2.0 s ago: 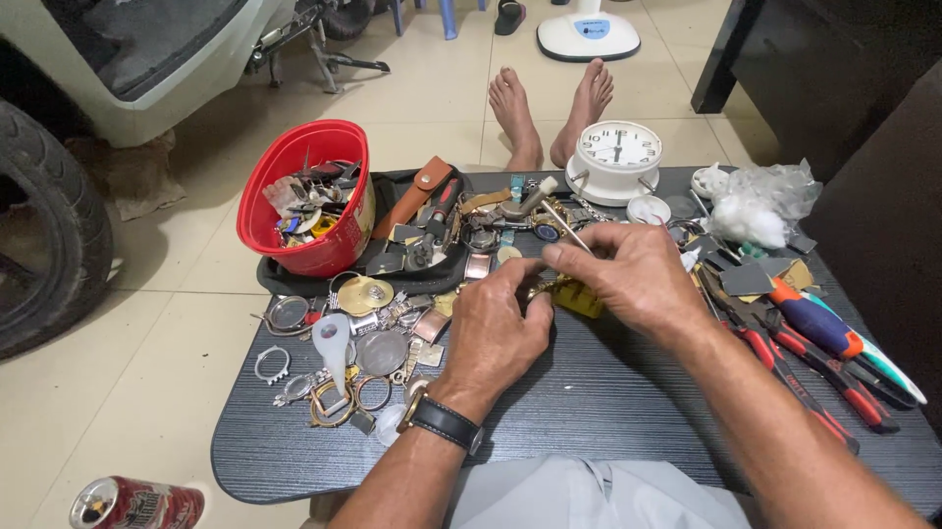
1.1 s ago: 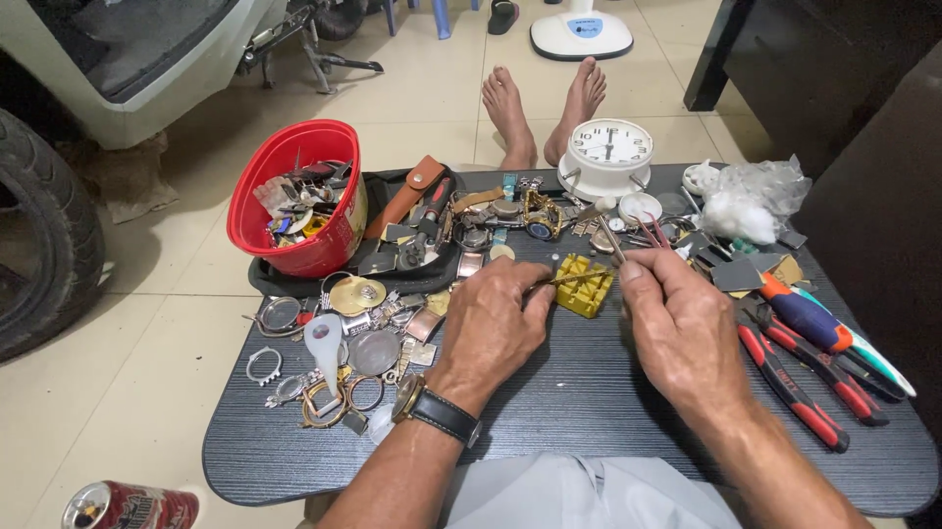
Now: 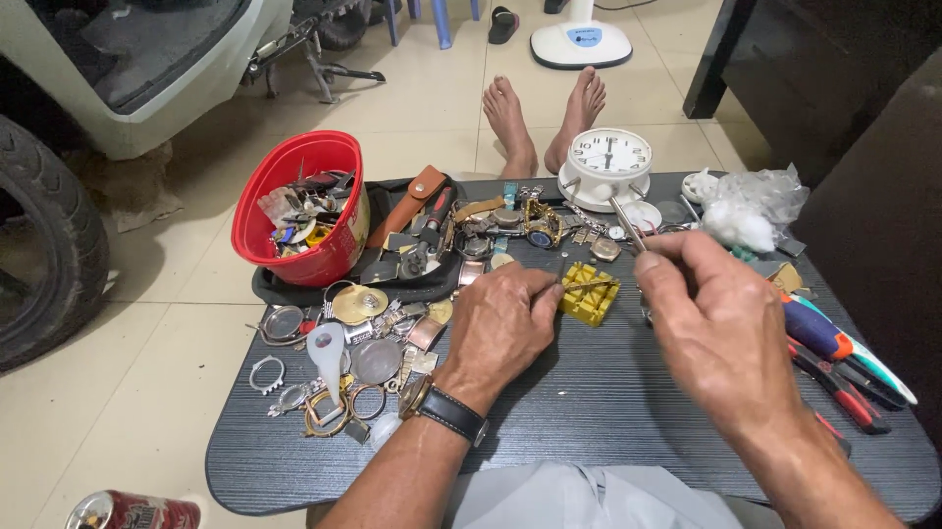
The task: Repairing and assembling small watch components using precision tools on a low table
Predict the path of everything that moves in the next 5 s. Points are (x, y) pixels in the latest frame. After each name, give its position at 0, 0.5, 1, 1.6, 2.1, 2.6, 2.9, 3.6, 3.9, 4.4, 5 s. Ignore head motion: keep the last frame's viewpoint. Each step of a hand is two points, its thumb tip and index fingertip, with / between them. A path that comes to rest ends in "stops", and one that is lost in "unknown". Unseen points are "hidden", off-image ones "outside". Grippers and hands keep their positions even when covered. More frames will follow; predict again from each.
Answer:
small metal jeweler's hammer: (627, 223) (609, 263) (634, 213) (630, 212) (618, 253) (616, 257) (609, 274) (616, 278) (614, 277) (643, 241) (652, 236)
left hand: (552, 289)/(550, 293) (551, 290)/(552, 292) (550, 294)/(553, 290) (557, 296)/(559, 288) (550, 300)/(547, 288) (552, 304)/(555, 291) (551, 301)/(555, 289) (559, 296)/(557, 286) (562, 295)/(567, 281) stops
right hand: (649, 263)/(638, 261) (625, 286)/(614, 280) (649, 258)/(645, 241) (649, 261)/(647, 236) (639, 294)/(633, 283) (629, 297)/(624, 279) (603, 309)/(620, 281) (602, 310)/(620, 276) (602, 310)/(615, 282) (665, 277)/(660, 266) (679, 266)/(672, 250)

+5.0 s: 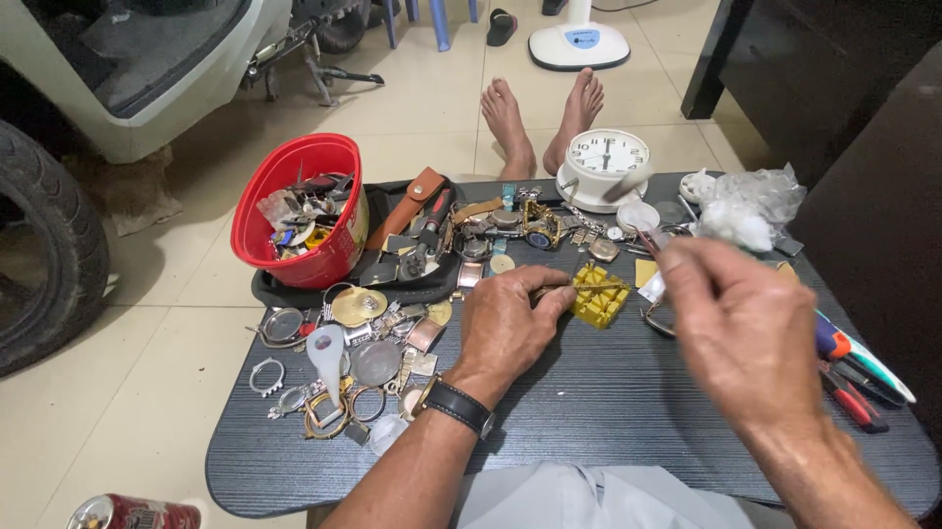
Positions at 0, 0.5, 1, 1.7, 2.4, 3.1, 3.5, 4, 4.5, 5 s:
small metal jeweler's hammer: (646, 235) (631, 248) (629, 259) (616, 266) (616, 268) (627, 259) (629, 260) (630, 260) (638, 251) (640, 242)
left hand: (565, 296)/(564, 284) (567, 295)/(564, 283) (564, 292)/(568, 280) (551, 287)/(560, 275) (551, 281)/(563, 270) (555, 276)/(565, 266) (561, 276)/(573, 267) (568, 279)/(578, 266) (579, 289)/(582, 275) (579, 292)/(576, 282)
right hand: (673, 265)/(666, 250) (658, 283)/(649, 268) (615, 292)/(633, 283) (603, 306)/(617, 283) (604, 308)/(620, 284) (611, 300)/(619, 281) (616, 299)/(622, 286) (621, 301)/(617, 285) (649, 287)/(633, 273) (667, 282)/(658, 266)

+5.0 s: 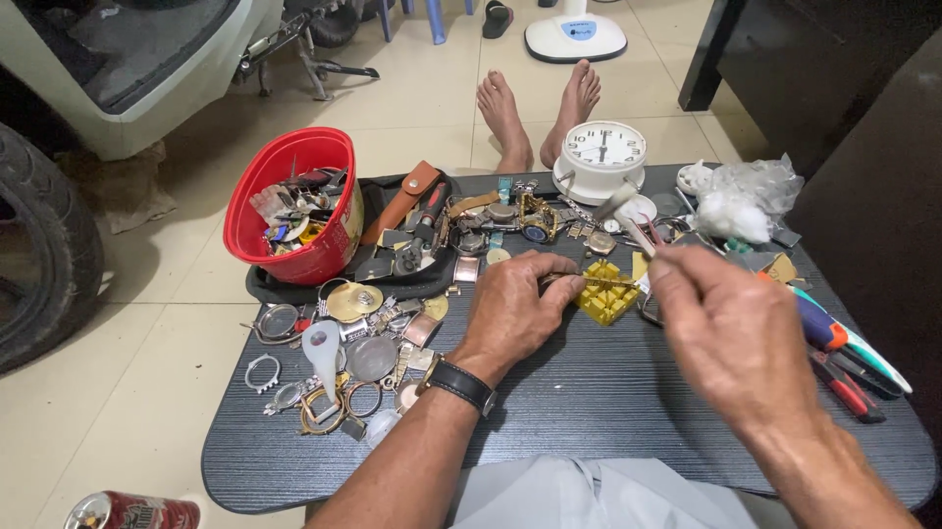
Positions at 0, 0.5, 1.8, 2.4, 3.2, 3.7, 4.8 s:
small metal jeweler's hammer: (637, 235) (639, 235) (636, 228) (633, 231) (640, 234) (632, 228) (613, 248)
right hand: (664, 275)/(655, 259) (668, 250)/(666, 283) (670, 253)/(666, 271) (665, 259)/(661, 270) (651, 260)/(646, 286) (654, 248)/(646, 281) (644, 282)/(638, 289)

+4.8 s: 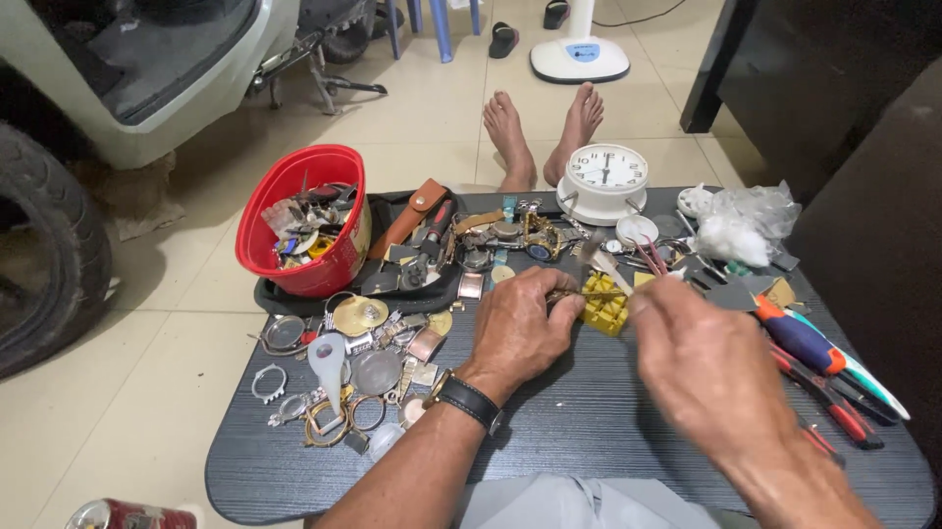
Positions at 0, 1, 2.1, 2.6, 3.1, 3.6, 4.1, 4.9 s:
small metal jeweler's hammer: (614, 273) (603, 283) (602, 243) (602, 237) (597, 241) (595, 239) (627, 228) (608, 265)
gold metal link watch band: (581, 294) (575, 295) (550, 286) (550, 280) (550, 282) (548, 285) (567, 296) (565, 297)
left hand: (572, 303)/(570, 297) (571, 304)/(567, 297) (565, 292)/(561, 271) (560, 288)/(564, 269) (563, 290)/(567, 273) (559, 294)/(562, 274) (567, 306)/(577, 293) (564, 305)/(573, 293)
right hand: (644, 307)/(638, 313) (630, 312)/(621, 326) (590, 274)/(592, 292) (595, 270)/(591, 290) (587, 275)/(592, 294) (579, 274)/(587, 293) (606, 256)/(604, 286) (598, 295)/(601, 303)

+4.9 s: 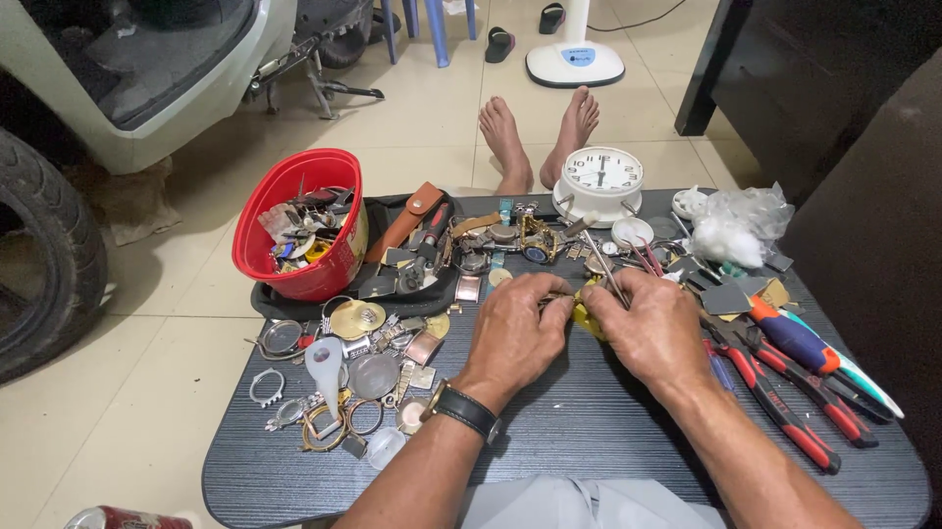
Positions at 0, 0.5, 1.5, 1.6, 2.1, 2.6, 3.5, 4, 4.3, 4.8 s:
small metal jeweler's hammer: (603, 266) (601, 262) (596, 262) (595, 263) (599, 261) (603, 262) (616, 243) (643, 248) stops
gold metal link watch band: (561, 298) (559, 301) (570, 299) (570, 300) (560, 300) (565, 302) (559, 314) (561, 306) (559, 307) (577, 309)
left hand: (560, 306)/(569, 294) (564, 310)/(563, 302) (555, 299)/(571, 295) (559, 300)/(571, 293) (557, 312)/(563, 296) (553, 316)/(555, 303) (569, 323)/(566, 311) (560, 310)/(570, 306) (562, 313)/(570, 305) (570, 312)/(577, 308)
right hand: (594, 296)/(597, 303) (593, 296)/(598, 302) (592, 298)/(594, 302) (591, 299)/(594, 302) (594, 295)/(597, 305) (593, 292)/(599, 304) (602, 275)/(603, 294) (606, 279)/(623, 281) stops

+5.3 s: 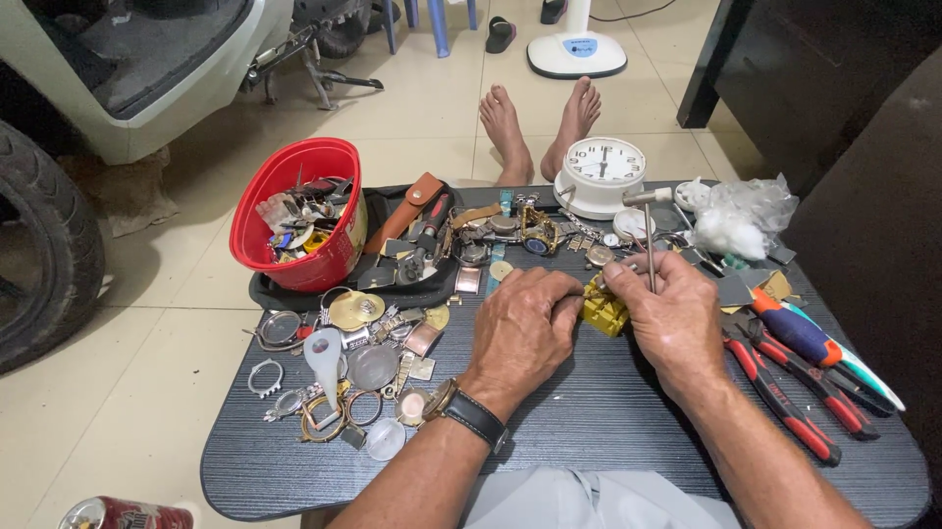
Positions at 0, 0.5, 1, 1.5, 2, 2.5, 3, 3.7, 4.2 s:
small metal jeweler's hammer: (649, 242) (660, 242) (656, 244) (653, 246) (647, 245) (651, 244) (644, 245) (611, 244) (638, 228)
left hand: (573, 299)/(581, 297) (569, 306)/(579, 297) (571, 306)/(580, 303) (569, 306)/(581, 301) (569, 307)/(583, 301) (569, 307)/(585, 299) (571, 309)/(580, 295) (587, 298)/(589, 290) (602, 296)/(598, 296)
right hand: (607, 268)/(622, 268) (614, 270)/(630, 267) (613, 272)/(630, 271) (612, 272)/(625, 270) (608, 271)/(623, 271) (606, 271)/(621, 271) (612, 277)/(624, 272) (595, 279)/(601, 267) (647, 255)/(635, 255)

